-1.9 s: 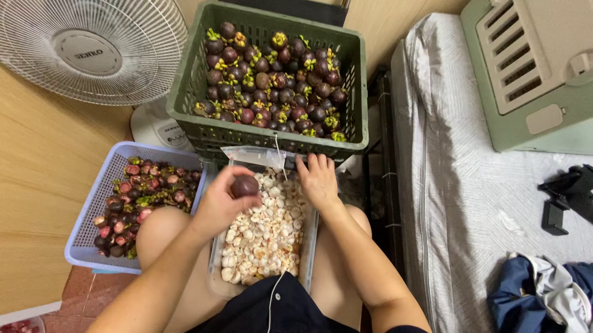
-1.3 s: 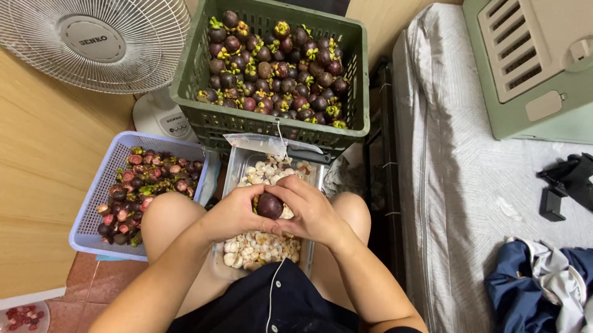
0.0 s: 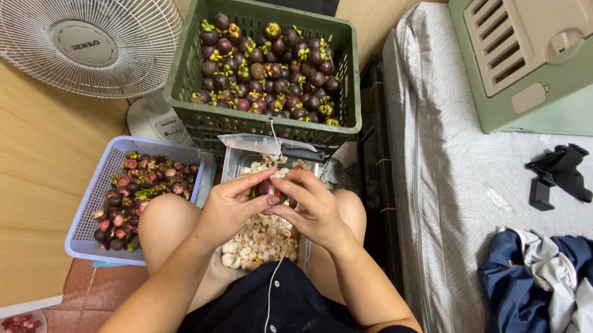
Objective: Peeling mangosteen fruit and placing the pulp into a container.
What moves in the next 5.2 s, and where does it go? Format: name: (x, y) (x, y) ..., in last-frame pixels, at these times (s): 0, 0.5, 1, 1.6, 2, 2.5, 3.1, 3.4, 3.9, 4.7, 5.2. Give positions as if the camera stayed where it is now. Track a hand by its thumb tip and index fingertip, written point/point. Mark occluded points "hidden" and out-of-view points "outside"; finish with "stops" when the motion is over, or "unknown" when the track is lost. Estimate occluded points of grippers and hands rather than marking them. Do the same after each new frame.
purple mangosteen: (271, 191) (271, 185) (269, 190) (270, 187) (271, 186) (273, 187) (138, 177) hidden hidden hidden hidden
purple mangosteen: hidden hidden hidden hidden hidden hidden hidden hidden (277, 162) (278, 209) (282, 217)
left hand: (269, 200)/(274, 172) (230, 169)/(262, 163) (259, 202)/(261, 170) (264, 197)/(264, 170) (265, 196)/(265, 167) (262, 192)/(267, 166) (119, 171)/(120, 164) (138, 164)/(124, 156) (284, 178)/(276, 141) (280, 226)/(275, 190) (285, 234)/(281, 200)
right hand: (270, 215)/(277, 182) (294, 205)/(301, 178) (275, 210)/(283, 185) (275, 206)/(282, 186) (277, 207)/(285, 188) (280, 208)/(290, 190) (318, 105)/(323, 94) (323, 117)/(314, 109) (292, 170)/(282, 151) (268, 228)/(274, 201) (268, 234)/(278, 212)

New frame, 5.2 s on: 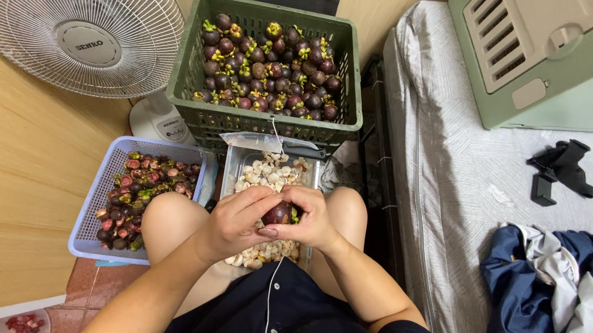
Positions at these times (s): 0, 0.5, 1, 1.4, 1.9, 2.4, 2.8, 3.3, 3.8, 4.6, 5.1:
purple mangosteen: (279, 214) (281, 215) (281, 208) (273, 206) (264, 195) (233, 192) (220, 174) (232, 171) (196, 160) hidden hidden
black-handled knife: (273, 145) (273, 145) (273, 145) (273, 145) (273, 145) (273, 145) (281, 162) (287, 201) (314, 192) (306, 164) (287, 199)
left hand: (282, 231)/(278, 196) (283, 238)/(286, 199) (277, 224)/(281, 195) (282, 222)/(263, 194) (263, 200)/(264, 179) (245, 198)/(239, 178) (231, 189)/(223, 161) (247, 185)/(239, 164) (210, 169)/(193, 150) (300, 113)/(310, 98) (304, 76)/(304, 68)
right hand: (265, 231)/(275, 209) (268, 230)/(285, 215) (269, 230)/(275, 199) (282, 230)/(285, 191) (260, 212)/(268, 175) (275, 186)/(270, 166) (297, 183)/(293, 155) (307, 231)/(292, 205) (317, 222)/(324, 189) (312, 200)/(313, 175) (295, 217)/(288, 196)

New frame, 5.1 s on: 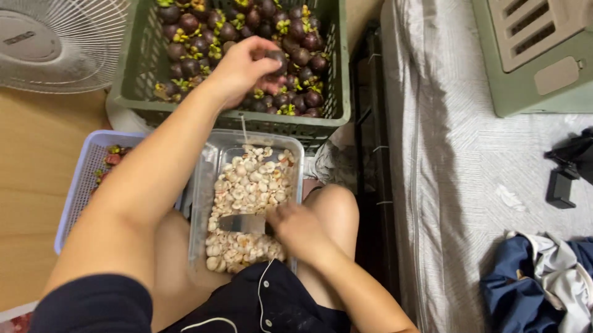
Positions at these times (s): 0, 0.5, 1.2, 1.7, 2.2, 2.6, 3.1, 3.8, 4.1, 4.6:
dark purple mangosteen: (275, 63) (252, 208) (248, 241) (249, 235) (257, 232) (253, 222) (255, 219) (255, 214) (252, 203) (247, 216)
black-handled knife: (259, 224) (228, 307) stops
left hand: (278, 63)/(278, 52) (242, 228)/(243, 184) (272, 265)/(252, 219) (268, 273)/(247, 210) (247, 237)/(254, 209) (228, 214)/(248, 200) (253, 235)/(261, 209) (245, 243)/(257, 216) (242, 228)/(244, 203) (224, 225)/(232, 185)
right hand: (278, 230)/(268, 207) (236, 228)/(250, 186) (224, 257)/(247, 220) (236, 253)/(247, 210) (243, 265)/(246, 212) (273, 260)/(270, 206) (284, 218)/(274, 193) (270, 212)/(274, 183) (277, 194)/(277, 171) (255, 249)/(243, 208)

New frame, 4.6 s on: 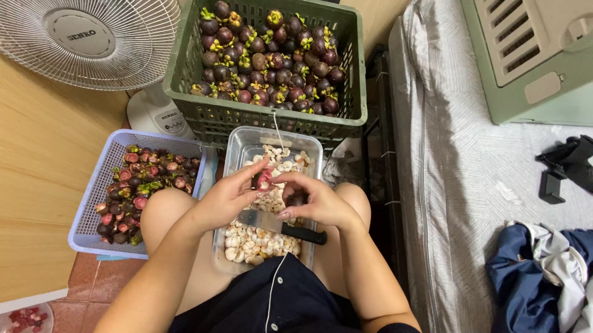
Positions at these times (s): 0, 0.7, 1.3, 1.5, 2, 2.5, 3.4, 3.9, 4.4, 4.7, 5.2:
dark purple mangosteen: (277, 188) (275, 169) hidden hidden hidden hidden hidden hidden hidden hidden hidden
mangosteen with yellow-green calyx: (274, 19) (274, 19) (274, 19) (274, 19) (285, 76) (297, 144) (307, 195) (294, 179) (291, 188) (290, 183) (262, 182)
black-handled knife: (281, 228) (281, 228) (276, 222) (282, 201) (278, 201) (277, 206) stops
left hand: (257, 194)/(266, 160) (258, 176)/(258, 155) (142, 147)/(113, 130) (232, 87)/(226, 66) (266, 38)/(272, 24) (275, 137)/(297, 132) (323, 223)/(315, 175) (307, 197)/(295, 160) (278, 191)/(283, 166) (266, 182)/(275, 162) (233, 160)/(264, 162)
right hand: (282, 217)/(274, 182) (278, 181)/(293, 153) (294, 240)/(280, 209) (306, 215)/(292, 187) (292, 202)/(287, 190) (285, 170)/(298, 123) (282, 202)/(305, 180) (284, 191)/(300, 175) (282, 209)/(292, 168) (302, 201)/(299, 167) (257, 202)/(278, 168)

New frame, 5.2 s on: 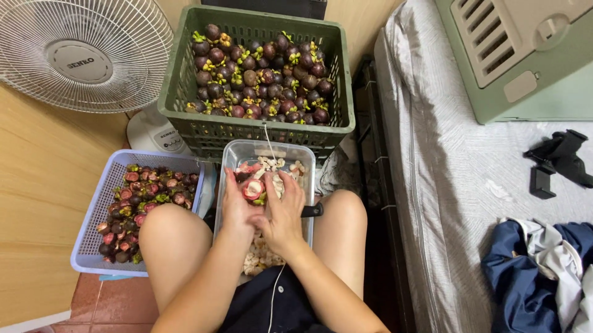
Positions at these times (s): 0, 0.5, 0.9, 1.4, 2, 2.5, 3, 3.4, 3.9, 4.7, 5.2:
mangosteen with yellow-green calyx: (253, 188) (226, 181) (235, 172) (235, 165) (235, 173) (244, 172) (246, 170) (243, 168) (244, 154) (239, 173) (243, 180)
black-handled knife: (306, 211) (275, 218) (280, 223) (264, 224) (268, 230) (273, 224) (275, 224) (280, 219) (283, 220) stops
left hand: (224, 168)/(255, 169) (207, 152)/(218, 145) (223, 143)/(229, 136) (225, 147)/(215, 141) (215, 139)/(231, 135) (234, 141)/(242, 134) (238, 141)/(243, 133) (233, 141)/(225, 131) (258, 154)/(245, 131) (233, 145)/(239, 135) (240, 157)/(257, 154)
right hand: (249, 207)/(268, 173) (298, 224)/(282, 201) (301, 251)/(291, 227) (270, 252)/(271, 225) (279, 261)/(274, 233) (285, 254)/(279, 226) (286, 253)/(280, 226) (286, 248)/(285, 222) (290, 252)/(289, 227) (293, 250)/(291, 226) (299, 252)/(289, 228)

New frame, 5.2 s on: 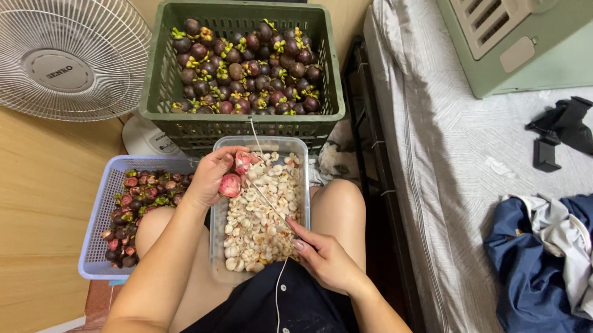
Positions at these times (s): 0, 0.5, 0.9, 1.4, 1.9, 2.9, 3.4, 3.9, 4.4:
mangosteen with yellow-green calyx: (234, 178) (241, 186) (238, 188) (238, 188) (211, 186) hidden hidden hidden hidden
purple mangosteen: hidden hidden hidden hidden hidden hidden (294, 101) (301, 104) (289, 113)
black-handled knife: (280, 216) (270, 220) (270, 223) (273, 219) (276, 216) (256, 232) (269, 224) (265, 223) (313, 210)
left hand: (228, 154)/(247, 150) (240, 162)/(246, 157) (233, 163)/(245, 160) (236, 164)/(246, 157) (199, 163)/(202, 154) (287, 115)/(290, 96) (293, 115)/(304, 98) (293, 111)/(304, 94) (285, 119)/(289, 98)
right hand: (296, 246)/(284, 223) (279, 244)/(275, 222) (282, 250)/(275, 227) (285, 242)/(277, 221) (284, 239)/(279, 219) (272, 263)/(252, 230) (281, 256)/(264, 222) (276, 236)/(265, 219) (307, 175)/(333, 140)

